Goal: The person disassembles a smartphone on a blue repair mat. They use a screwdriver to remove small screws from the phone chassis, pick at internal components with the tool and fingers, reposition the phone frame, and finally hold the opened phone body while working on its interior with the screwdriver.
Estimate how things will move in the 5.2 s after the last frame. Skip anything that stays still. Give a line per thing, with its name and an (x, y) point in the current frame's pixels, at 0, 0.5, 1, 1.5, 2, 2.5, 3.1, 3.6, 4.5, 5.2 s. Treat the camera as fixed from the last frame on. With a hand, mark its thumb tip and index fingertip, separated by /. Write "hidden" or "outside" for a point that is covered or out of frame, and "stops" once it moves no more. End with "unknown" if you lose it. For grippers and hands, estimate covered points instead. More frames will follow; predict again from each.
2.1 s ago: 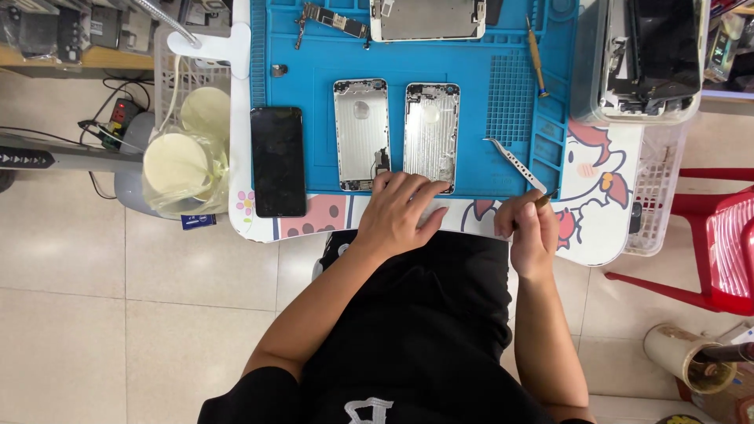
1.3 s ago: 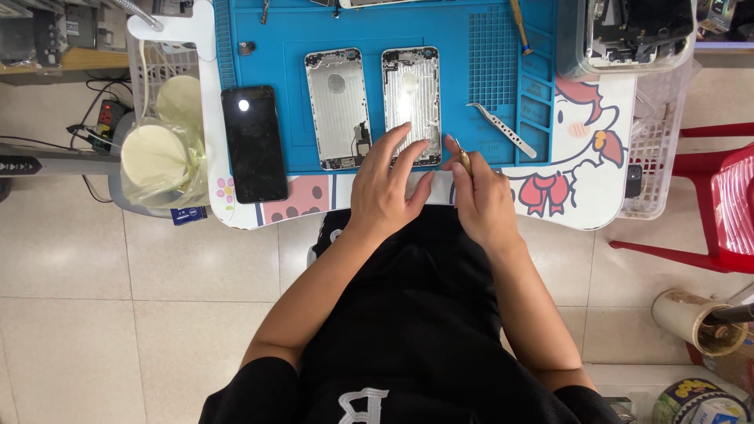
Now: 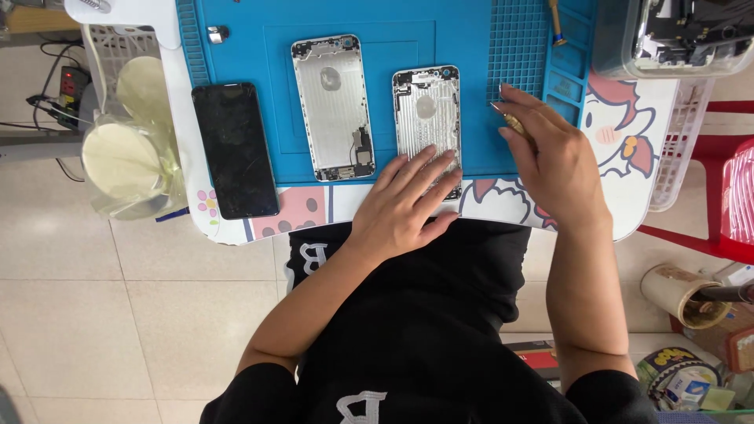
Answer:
gold precision screwdriver: (516, 125) (452, 33) (473, 38) (467, 51) (501, 40) (465, 57) (457, 59) (442, 79) hidden hidden
curved metal tweezers: (497, 110) (525, 111) (556, 114) stops
left hand: (454, 215)/(456, 171) (453, 203)/(456, 163) (455, 214)/(464, 160) (439, 188)/(469, 143) (448, 192)/(469, 141) (440, 189)/(469, 145) (438, 192)/(469, 145) stops
right hand: (505, 130)/(501, 108) (435, 36)/(441, 19) (459, 40)/(453, 51) (454, 52)/(447, 69) (497, 38)/(478, 44) (449, 55)/(442, 73) (441, 59)/(438, 73) (429, 85)/(423, 78) (403, 70)/(424, 67) (391, 82)/(410, 47)

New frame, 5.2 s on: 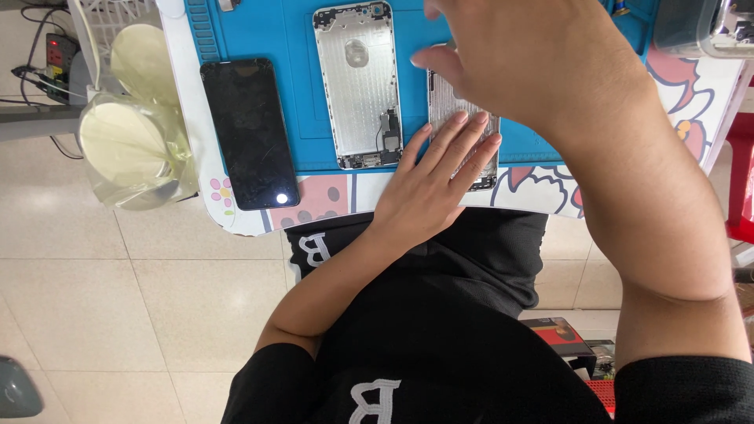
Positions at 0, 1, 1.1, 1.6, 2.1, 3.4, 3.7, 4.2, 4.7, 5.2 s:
gold precision screwdriver: hidden (486, 33) (512, 16) outside outside (508, 8) (499, 10) (494, 19) (494, 17) (483, 23)
left hand: (453, 182)/(494, 135) (457, 196)/(495, 137) (458, 203)/(496, 138) (435, 46)/outside (446, 52)/outside (463, 155)/(465, 100) (470, 160)/(472, 116) stops
right hand: (424, 57)/(451, 16) (486, 38)/(488, 37) (510, 30)/(509, 21) outside outside outside/(492, 9) (477, 6)/(486, 10) (458, 28)/(477, 27) (460, 31)/(476, 27) (450, 37)/(465, 20)

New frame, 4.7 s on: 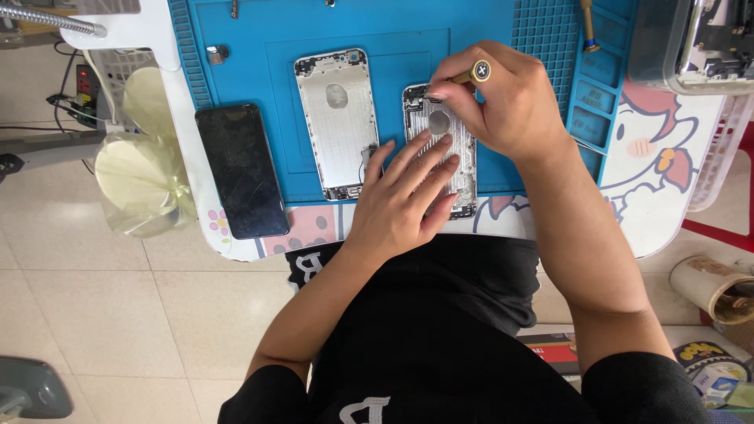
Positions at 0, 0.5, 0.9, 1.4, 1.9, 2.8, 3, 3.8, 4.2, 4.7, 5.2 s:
gold precision screwdriver: (464, 78) (448, 91) (440, 85) hidden hidden (418, 91) (420, 88) (472, 84) (473, 63) (459, 75) (447, 82)
right hand: (433, 91)/(448, 86) (420, 102)/(431, 89) (431, 100)/(442, 84) (410, 100)/(431, 77) (410, 118)/(396, 79) (413, 105)/(419, 84) (419, 100)/(413, 82) (482, 95)/(473, 90) (466, 60)/(473, 58) (444, 79)/(450, 78) (428, 92)/(436, 92)

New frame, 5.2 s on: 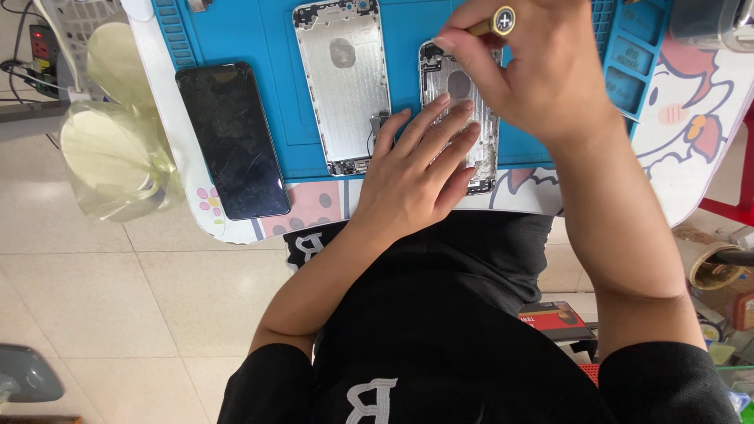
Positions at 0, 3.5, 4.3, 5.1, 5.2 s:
gold precision screwdriver: (481, 28) (528, 22) (519, 26) outside outside
left hand: (471, 173)/(473, 131) (474, 176)/(477, 132) (476, 174)/(480, 131) (483, 173)/(485, 128) (477, 140)/(477, 88)
right hand: (457, 42)/(467, 42) (527, 23)/(522, 18) (521, 25)/(506, 15) outside outside

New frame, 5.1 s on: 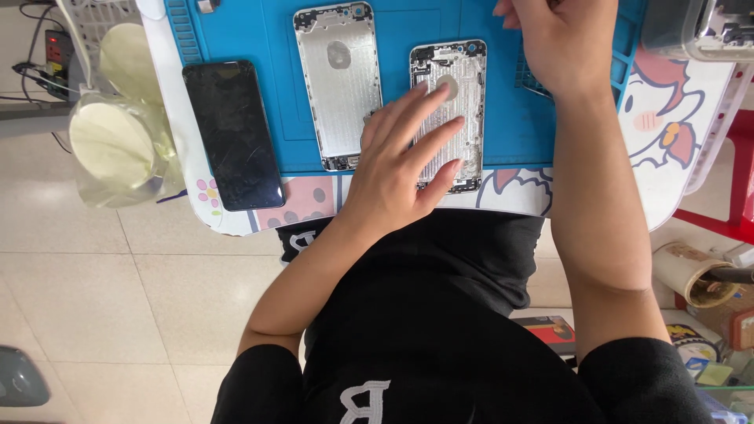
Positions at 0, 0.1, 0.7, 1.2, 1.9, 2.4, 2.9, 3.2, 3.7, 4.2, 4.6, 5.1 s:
gold precision screwdriver: outside outside (518, 4) outside outside outside outside outside (545, 2) outside outside (532, 51)
small black phone component: (423, 54) (423, 54) (423, 54) (423, 54) (423, 54) (423, 54) (420, 58) (420, 59) (428, 53) outside outside outside
left hand: (459, 163)/(459, 119) (452, 131)/(449, 81) (439, 29)/outside (435, 33)/outside (412, 38)/outside (410, 37)/outside (430, 66)/(421, 63) (429, 62)/(421, 63) (428, 60)/(419, 49) outside outside (433, 140)/(435, 130)
right hand: outside outside outside outside outside outside outside outside outside/(511, 3) outside stops

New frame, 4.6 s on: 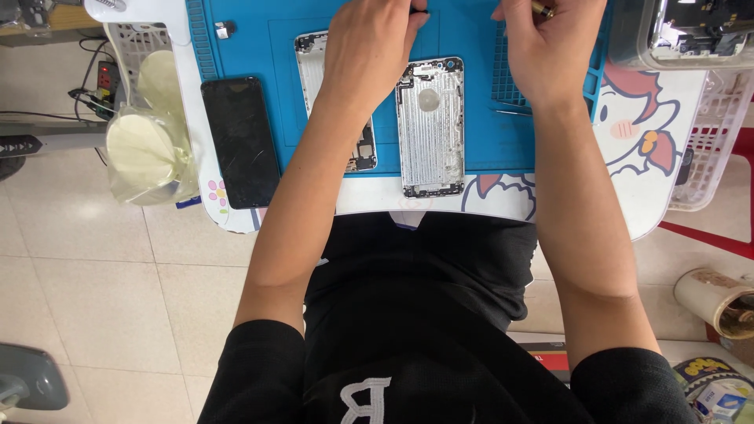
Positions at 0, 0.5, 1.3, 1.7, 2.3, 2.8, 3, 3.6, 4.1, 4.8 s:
silver phone back housing: (430, 127) (430, 127) (443, 116) (446, 126) (417, 94) (425, 162) (430, 170) (431, 172) (461, 185) (481, 186)
gold precision screwdriver: (537, 8) (506, 61) (460, 140) (489, 130) (496, 86) (467, 141) (438, 162) (420, 171) (479, 181) (478, 181)
small black phone component: (422, 12) outside outside outside outside outside outside outside outside hidden
left hand: (425, 15)/(415, 5) (412, 139)/(413, 129) (405, 198)/(411, 189) (409, 195)/(415, 183) (328, 50)/outside (343, 110)/(418, 79) (344, 115)/(412, 89) (350, 131)/(406, 115) (392, 137)/(449, 104) (418, 138)/(464, 119)
right hand: outside/(508, 14) outside/(501, 10) (415, 167)/(462, 135) (439, 171)/(482, 110) (424, 150)/(473, 72) (477, 162)/(473, 105) (438, 173)/(438, 135) (413, 175)/(422, 157) (470, 183)/(478, 170) (476, 194)/(479, 170)

